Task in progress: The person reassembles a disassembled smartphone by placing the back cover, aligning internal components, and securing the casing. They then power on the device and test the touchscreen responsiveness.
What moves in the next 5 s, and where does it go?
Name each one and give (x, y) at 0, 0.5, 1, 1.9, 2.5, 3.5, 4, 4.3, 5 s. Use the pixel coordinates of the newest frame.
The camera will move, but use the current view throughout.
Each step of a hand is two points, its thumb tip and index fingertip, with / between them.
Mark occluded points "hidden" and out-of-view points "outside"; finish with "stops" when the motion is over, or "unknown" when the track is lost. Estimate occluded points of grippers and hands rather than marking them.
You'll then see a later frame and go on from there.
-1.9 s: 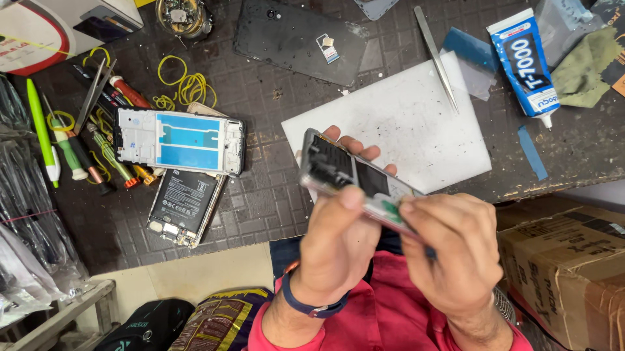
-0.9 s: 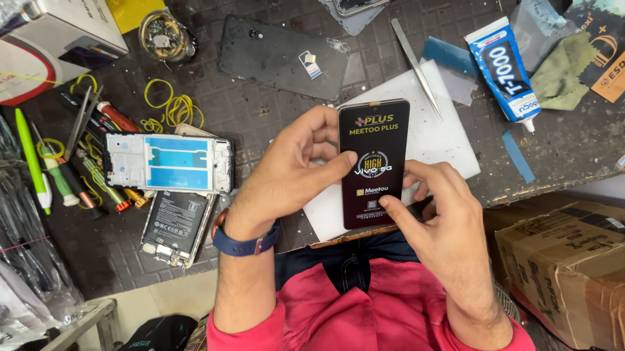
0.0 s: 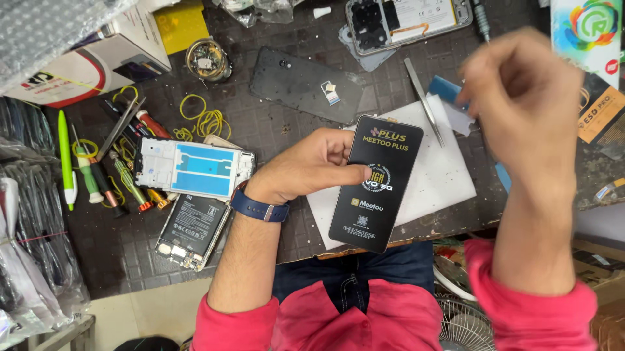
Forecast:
smartphone with printed screen film: (375, 182) (373, 180) (376, 168) (377, 163) (374, 163) (374, 165) (341, 157) (304, 151) (361, 123)
left hand: (368, 177)/(384, 160) (361, 181)/(378, 158) (364, 170)/(378, 143) (366, 164)/(377, 141) (365, 163)/(378, 139) (368, 148)/(379, 143) (325, 111)/(349, 102) (294, 88)/(328, 114) (336, 96)/(344, 79)
right hand: (476, 71)/(472, 80) (403, 57)/(408, 54) (396, 110)/(390, 98) (398, 123)/(395, 100) (395, 123)/(389, 100) (397, 118)/(391, 95) (382, 96)/(384, 78) (368, 112)/(367, 100) (402, 93)/(373, 105)

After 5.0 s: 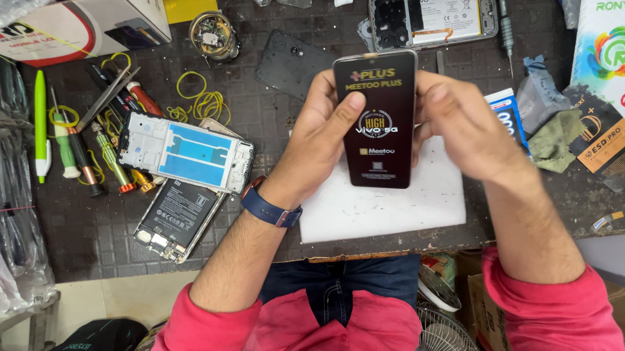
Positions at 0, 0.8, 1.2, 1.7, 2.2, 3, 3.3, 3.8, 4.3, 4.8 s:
smartphone with printed screen film: (377, 121) (385, 131) (388, 140) (386, 143) (385, 145) (387, 151) (388, 152) (390, 152) (389, 154) (378, 112)
left hand: (357, 89)/(365, 72) (370, 110)/(373, 117) (380, 125)/(388, 114) (381, 149)/(384, 138) (377, 148)/(384, 136) (377, 154)/(386, 140) (374, 155)/(388, 143) (375, 155)/(390, 143) (382, 161)/(389, 139) (371, 125)/(378, 104)
right hand: (427, 95)/(391, 104) (419, 104)/(401, 119) (423, 113)/(407, 130) (422, 124)/(407, 135) (430, 109)/(426, 102) (423, 117)/(424, 98) (420, 109)/(421, 94) (442, 74)/(422, 102) (448, 67)/(426, 96) (429, 124)/(421, 123)

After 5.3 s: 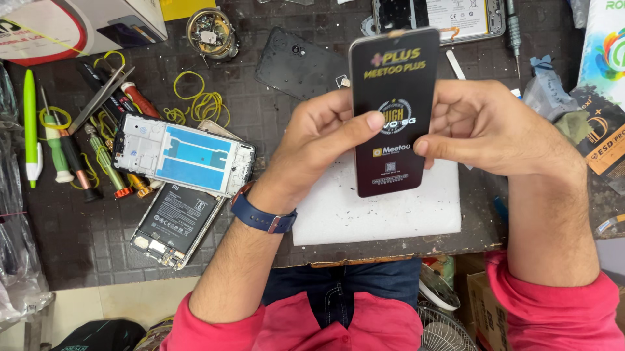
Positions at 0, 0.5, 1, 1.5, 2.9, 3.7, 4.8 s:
smartphone with printed screen film: (393, 114) (387, 111) (388, 106) (396, 118) (391, 140) (414, 93) (429, 123)
left hand: (374, 119)/(392, 101) (394, 128)/(404, 119) (397, 140)/(405, 112) (394, 138)/(406, 119) (394, 136)/(424, 132) (405, 148)/(422, 118) (328, 136)/(431, 144)
right hand: (418, 148)/(399, 120) (416, 147)/(408, 128) (415, 144)/(407, 124) (428, 153)/(426, 136) (411, 175)/(399, 144) (440, 123)/(428, 91) (353, 94)/(353, 80)

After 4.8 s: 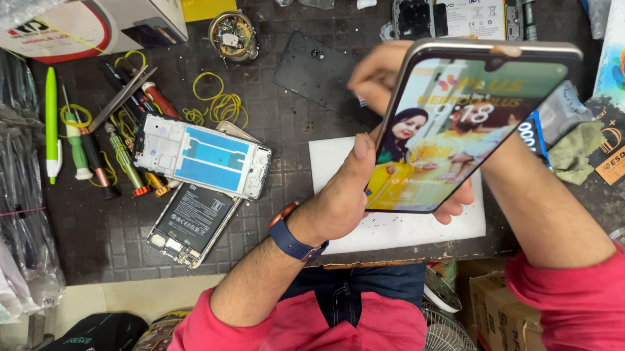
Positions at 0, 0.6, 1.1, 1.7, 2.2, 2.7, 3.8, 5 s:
smartphone with printed screen film: (449, 132) (449, 136) (418, 123) (380, 95) (403, 107) (418, 116) (451, 141) (449, 133)
yellow rubber band: hidden hidden (219, 102) (318, 123) (463, 154) hidden (528, 134) (486, 193)
left hand: (349, 143)/(448, 151) (352, 143)/(418, 125) (323, 131)/(392, 128) (293, 104)/(406, 123) (329, 105)/(428, 130) (342, 110)/(439, 141) (384, 125)/(460, 167) (429, 157)/(462, 160)
right hand: (369, 99)/(370, 86) (287, 128)/(279, 118) (421, 169)/(408, 158) (419, 71)/(407, 73) (495, 106)/(450, 119) (459, 112)/(484, 84) (569, 116)/(556, 135) (514, 200)/(506, 200)

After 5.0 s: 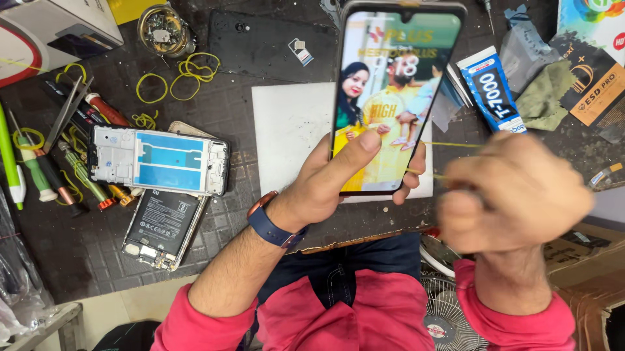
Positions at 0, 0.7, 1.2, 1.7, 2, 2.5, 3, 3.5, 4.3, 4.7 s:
smartphone with printed screen film: (389, 102) (426, 131) (409, 96) (377, 94) (367, 93) (365, 100) (369, 101) (366, 110) (349, 102) (348, 99)
yellow rubber band: (435, 159) (439, 155) (408, 146) (371, 136) (364, 134) (367, 142) (366, 145) (363, 153) (352, 139) (351, 132)
left hand: (367, 132)/(413, 127) (411, 178)/(432, 159) (388, 182)/(396, 158) (392, 176)/(403, 145) (375, 156)/(401, 126) (315, 128)/(396, 128) (309, 108)/(400, 113) (310, 114)/(399, 117) (304, 127)/(390, 93) (306, 132)/(332, 134)
right hand: (460, 162)/(458, 163) (527, 53)/(476, 54) (372, 186)/(369, 164) (398, 160)/(414, 151) (431, 146)/(425, 136) (429, 138)/(417, 137) (425, 240)/(382, 188) (477, 213)/(429, 143) (427, 166)/(438, 114) (363, 183)/(400, 119)

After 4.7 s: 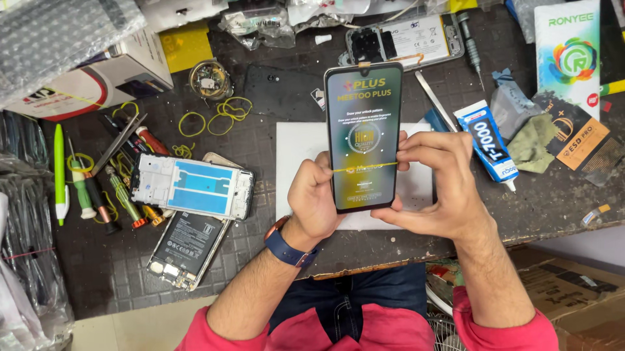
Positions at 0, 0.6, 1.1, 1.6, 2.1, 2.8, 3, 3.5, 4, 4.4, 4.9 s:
smartphone with printed screen film: (363, 138) (364, 138) (367, 140) (400, 174) (419, 212) hidden hidden hidden hidden hidden hidden
yellow rubber band: (364, 167) (365, 174) (368, 179) (379, 211) (381, 239) hidden hidden hidden hidden hidden hidden
left hand: (325, 166)/(348, 168) (329, 161)/(386, 140) (333, 165)/(390, 144) (336, 165)/(407, 149) (337, 169)/(411, 161) (314, 132)/(403, 130) (317, 132)/(405, 131) (321, 133)/(407, 131) (321, 136)/(412, 155) (363, 183)/(404, 186) (343, 175)/(352, 167)
right hand: (375, 209)/(407, 154) (373, 205)/(407, 173) (384, 214)/(415, 163) (445, 237)/(391, 161) (448, 275)/(402, 175) outside outside outside outside (497, 58)/(507, 56) (463, 141)/(491, 101)

